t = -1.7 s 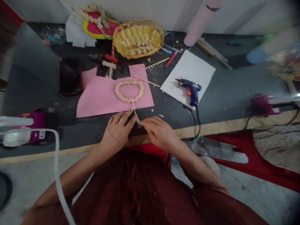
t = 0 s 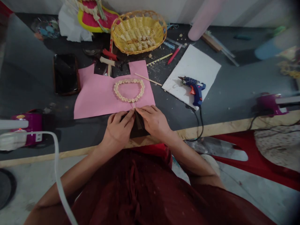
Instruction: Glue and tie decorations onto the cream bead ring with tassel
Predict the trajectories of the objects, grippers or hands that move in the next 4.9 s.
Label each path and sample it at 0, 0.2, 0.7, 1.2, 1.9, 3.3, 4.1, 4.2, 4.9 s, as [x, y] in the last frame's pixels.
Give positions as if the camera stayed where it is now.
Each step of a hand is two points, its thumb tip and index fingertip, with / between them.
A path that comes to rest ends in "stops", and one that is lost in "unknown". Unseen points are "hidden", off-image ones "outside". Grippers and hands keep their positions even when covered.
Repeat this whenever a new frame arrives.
left hand: [129, 126]/[137, 116] [128, 126]/[137, 117] [128, 125]/[136, 117] [128, 126]/[136, 117] [129, 110]/[131, 106] [132, 108]/[134, 106] [128, 119]/[132, 109] [128, 119]/[132, 109] [137, 130]/[138, 119]
right hand: [143, 116]/[135, 109] [143, 116]/[134, 109] [143, 115]/[134, 109] [143, 115]/[135, 108] [139, 109]/[134, 106] [138, 108]/[134, 106] [144, 114]/[136, 109] [144, 114]/[136, 109] [149, 111]/[143, 108]

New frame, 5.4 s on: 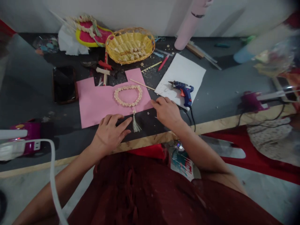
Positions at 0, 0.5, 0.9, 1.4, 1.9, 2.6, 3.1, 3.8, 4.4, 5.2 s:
blue hot glue gun: [185, 90] [185, 90] [184, 88] [193, 75] [184, 75] stops
yellow wicker basket: [130, 46] [130, 46] [130, 46] [130, 46] [130, 46] [130, 46] [137, 30] [151, 31] [144, 46] [136, 44]
left hand: [128, 129]/[130, 119] [111, 118]/[113, 107] [107, 113]/[110, 103] [106, 113]/[108, 103] [110, 111]/[112, 107] [112, 105]/[115, 98] [103, 107]/[106, 102] [91, 48]/[89, 33] [88, 38]/[85, 40] [94, 40]/[92, 32]
right hand: [156, 108]/[151, 103] [170, 102]/[170, 102] [185, 96]/[192, 94] [195, 83]/[196, 83] [186, 81]/[188, 80] [159, 64]/[153, 54] [151, 46]/[147, 48] [164, 47]/[160, 49] [158, 58]/[154, 60] [144, 61]/[142, 64]

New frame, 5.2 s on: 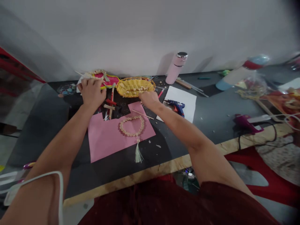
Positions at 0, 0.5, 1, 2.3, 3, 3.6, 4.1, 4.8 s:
thin plain wooden stick: [142, 114] [142, 114] [142, 114] [142, 114] [142, 114] [141, 122] [121, 115] [122, 124]
left hand: [105, 88]/[104, 82] [120, 129]/[120, 118] [124, 161]/[124, 145] [139, 171]/[149, 163] [143, 176]/[142, 171] [132, 130]/[137, 124] [115, 121]/[115, 123] [122, 137]/[124, 133]
right hand: [143, 97]/[141, 98] [151, 120]/[148, 118] [151, 137]/[146, 132] [155, 165]/[155, 170] [166, 129]/[165, 130] [149, 126]/[149, 125] [158, 117]/[156, 119] [167, 136]/[163, 131]

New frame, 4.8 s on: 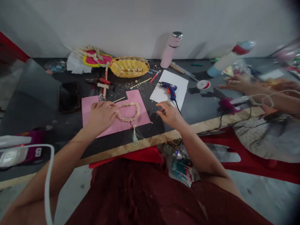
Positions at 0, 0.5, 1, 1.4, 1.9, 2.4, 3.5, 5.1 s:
red thread spool: [203, 85] [195, 95] [192, 89] [147, 89] [143, 91] [143, 91] [126, 104] [84, 111]
left hand: [116, 112]/[118, 109] [118, 125]/[121, 120] [116, 128]/[119, 124] [120, 129]/[124, 124] [111, 134]/[114, 129] [111, 136]/[114, 132] [124, 105]/[123, 98] [87, 107]/[84, 101]
right hand: [159, 112]/[156, 107] [186, 98]/[184, 96] [187, 93]/[192, 84] [144, 94]/[145, 84] [171, 102]/[172, 95] [170, 100]/[171, 93] [127, 114]/[126, 96] [169, 93]/[170, 96]

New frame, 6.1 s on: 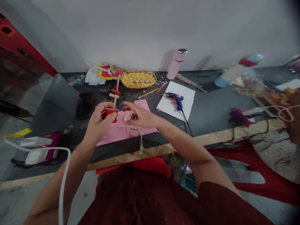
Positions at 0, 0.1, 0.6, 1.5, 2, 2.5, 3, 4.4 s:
red thread spool: [111, 116] [111, 116] [105, 117] [120, 113] [128, 114] [135, 109] [126, 108] [126, 112]
left hand: [116, 114]/[114, 106] [115, 114]/[113, 107] [110, 115]/[108, 109] [126, 110]/[124, 105] [136, 108]/[136, 104] [143, 102]/[145, 94] [132, 101]/[137, 94] [132, 110]/[134, 92]
right hand: [127, 122]/[122, 104] [123, 124]/[118, 115] [124, 105]/[123, 103] [139, 100]/[141, 103] [149, 82]/[152, 89] [138, 75]/[142, 79] [151, 67]/[156, 75] [141, 78]/[138, 74]

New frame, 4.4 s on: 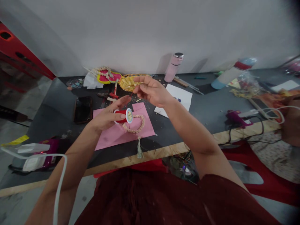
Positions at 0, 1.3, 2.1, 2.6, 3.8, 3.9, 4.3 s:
red thread spool: [123, 116] [117, 114] [114, 114] [117, 115] [115, 119] [115, 119] [122, 120]
left hand: [128, 116]/[131, 98] [123, 107]/[127, 105] [119, 108]/[123, 98] [122, 109]/[128, 105] [116, 114]/[120, 112] [115, 114]/[121, 113] [121, 119]/[131, 112]
right hand: [137, 85]/[134, 81] [140, 87]/[136, 84] [131, 105]/[126, 106] [125, 99]/[122, 97] [144, 115]/[140, 112] [144, 116]/[139, 112] [136, 124]/[128, 102]

